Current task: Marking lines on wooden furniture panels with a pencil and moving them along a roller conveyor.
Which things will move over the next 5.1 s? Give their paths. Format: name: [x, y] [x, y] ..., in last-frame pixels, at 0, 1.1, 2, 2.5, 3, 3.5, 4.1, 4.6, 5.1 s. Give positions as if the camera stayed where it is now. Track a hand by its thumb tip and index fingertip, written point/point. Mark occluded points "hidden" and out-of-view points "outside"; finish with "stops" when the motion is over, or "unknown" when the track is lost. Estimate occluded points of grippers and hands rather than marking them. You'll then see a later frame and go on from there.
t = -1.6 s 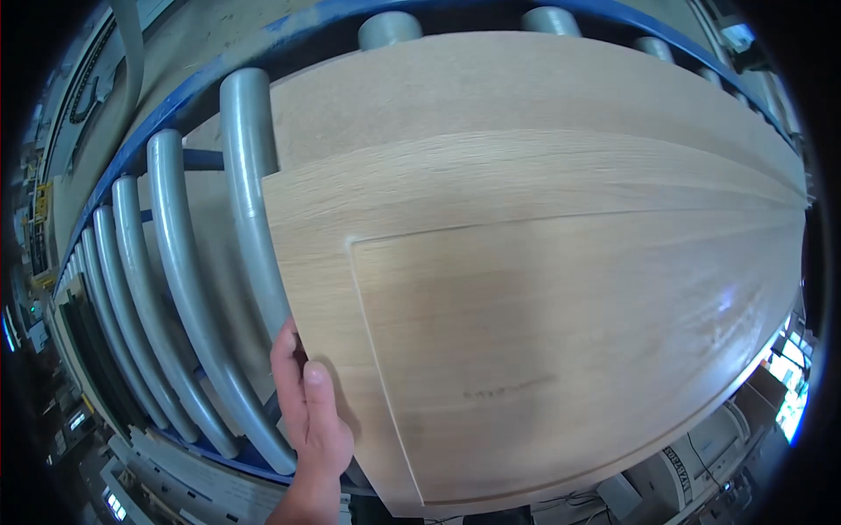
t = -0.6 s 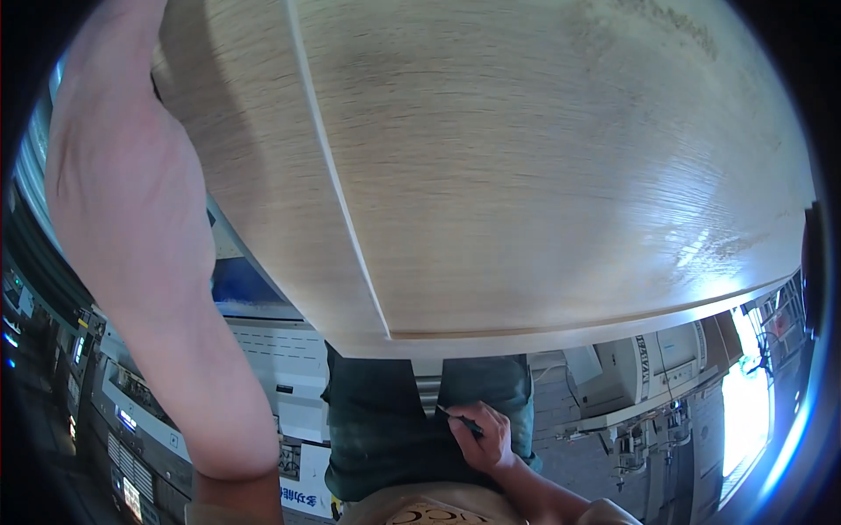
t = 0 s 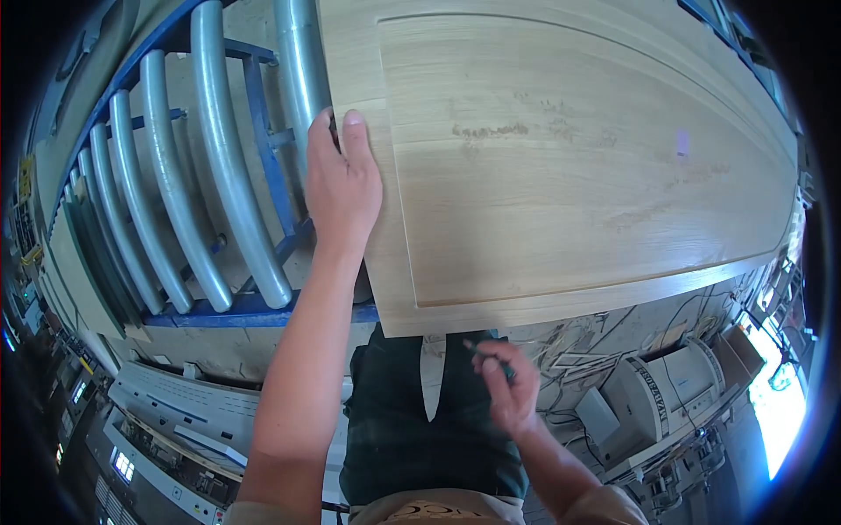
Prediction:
green pencil: [491, 358] [421, 31] [411, 32] [411, 27] [409, 26] [412, 49] [413, 31] [414, 67] [412, 49]
left hand: [352, 114]/[328, 113] [369, 101]/[347, 123] stops
right hand: [488, 360]/[483, 347] [411, 28]/[412, 27] [401, 26]/[402, 28] [400, 22]/[404, 30] [399, 17]/[406, 35] [402, 42]/[410, 59] [401, 28]/[403, 25] [400, 62]/[399, 54] [401, 49]/[400, 43]

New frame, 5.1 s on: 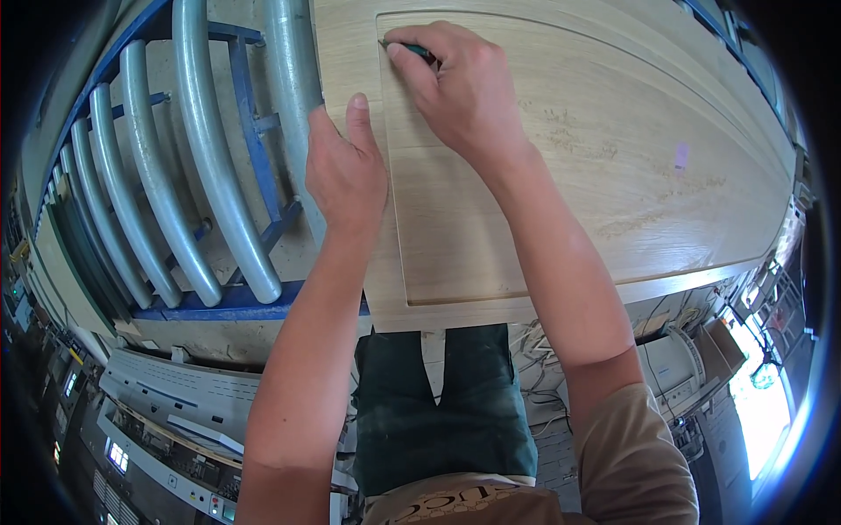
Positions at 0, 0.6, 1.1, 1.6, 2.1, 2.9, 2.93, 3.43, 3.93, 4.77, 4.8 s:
green pencil: [411, 50] [423, 161] [426, 216] [422, 260] [427, 290] [426, 315] [426, 315] [427, 267] [415, 100] [418, 36] [420, 36]
right hand: [399, 50]/[398, 42] [412, 156]/[408, 145] [417, 211]/[412, 199] [420, 260]/[413, 247] [425, 295]/[418, 285] [426, 317]/[421, 309] [426, 317]/[421, 309] [419, 266]/[416, 260] [402, 109]/[402, 102] [403, 31]/[401, 22] [405, 31]/[404, 21]

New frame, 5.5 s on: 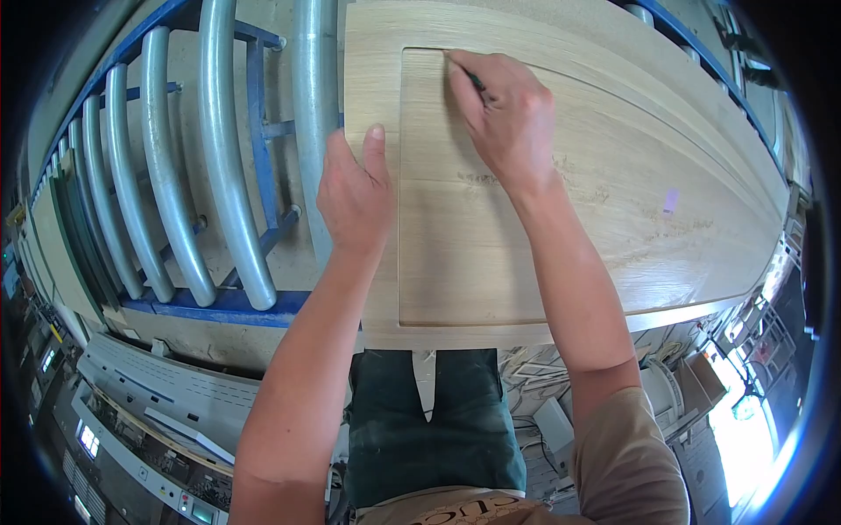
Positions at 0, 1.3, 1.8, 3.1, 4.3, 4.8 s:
green pencil: [472, 79] [499, 190] [494, 200] [425, 310] [485, 309] [548, 312]
left hand: [378, 131]/[356, 144] [335, 284]/[326, 269] [355, 281]/[352, 281] [348, 282]/[349, 284] [344, 284]/[346, 287] [342, 286]/[325, 274]
right hand: [456, 70]/[456, 56] [487, 191]/[479, 173] [481, 207]/[474, 189] [422, 322]/[417, 310] [479, 321]/[479, 306] [541, 321]/[543, 309]

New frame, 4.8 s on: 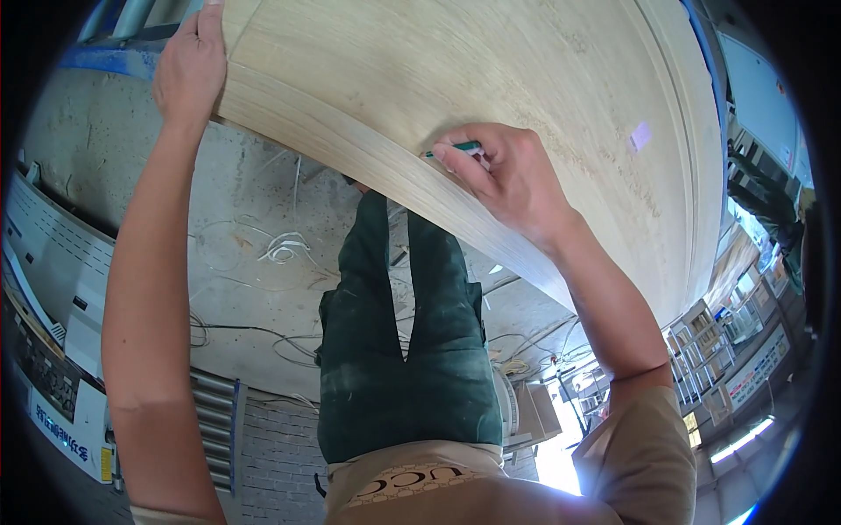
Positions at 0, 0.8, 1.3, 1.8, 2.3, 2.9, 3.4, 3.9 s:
green pencil: [453, 148] [512, 195] [512, 178] [494, 179] [537, 222] [573, 258] [580, 264] [594, 302]
left hand: outside/[206, 10] outside/[199, 10] [299, 28]/outside [447, 91]/[420, 52] [439, 88]/[417, 49] [432, 80]/[415, 45] [423, 61]/[388, 17] [406, 59]/[370, 18]
right hand: [439, 152]/[445, 146] [501, 198]/[499, 192] [503, 183]/[498, 175] [486, 187]/[484, 176] [530, 227]/[529, 218] [565, 260]/[563, 252] [576, 269]/[572, 260] [586, 304]/[582, 302]

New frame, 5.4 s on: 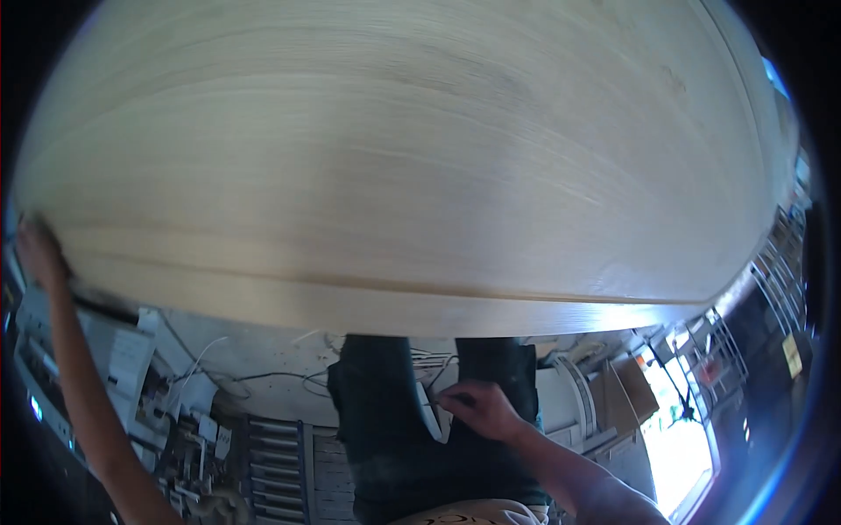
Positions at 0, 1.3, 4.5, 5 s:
green pencil: hidden [362, 252] [724, 262] [729, 257]
left hand: [37, 221]/[27, 211] [143, 169]/[122, 146] unknown
right hand: [445, 403]/[444, 397] [346, 276]/[357, 254] [720, 259]/[709, 254] [738, 254]/[724, 252]

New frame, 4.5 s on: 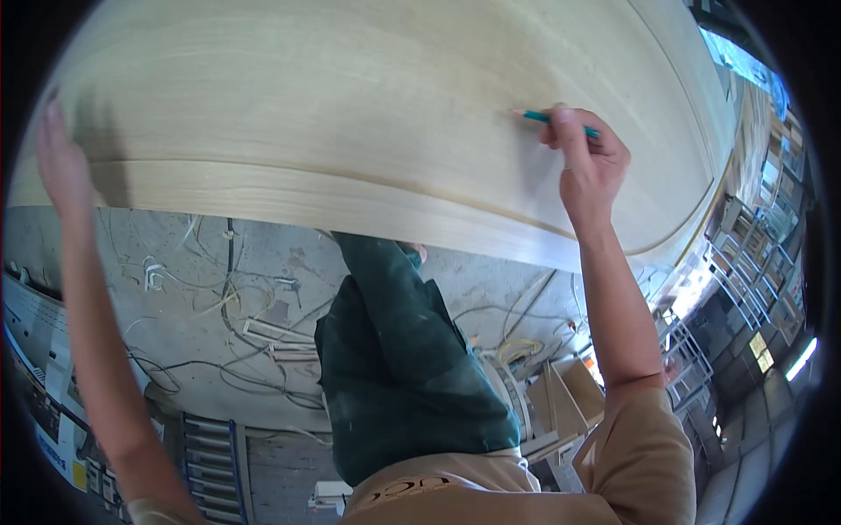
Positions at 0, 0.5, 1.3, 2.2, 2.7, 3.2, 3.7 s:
green pencil: [557, 122] [573, 121] hidden [478, 167] [414, 154] [537, 200] [509, 186]
right hand: [541, 113]/[528, 118] [586, 109]/[564, 118] [442, 348]/[443, 349] [471, 185]/[464, 176] [406, 176]/[414, 152] [532, 209]/[530, 198] [504, 201]/[508, 191]

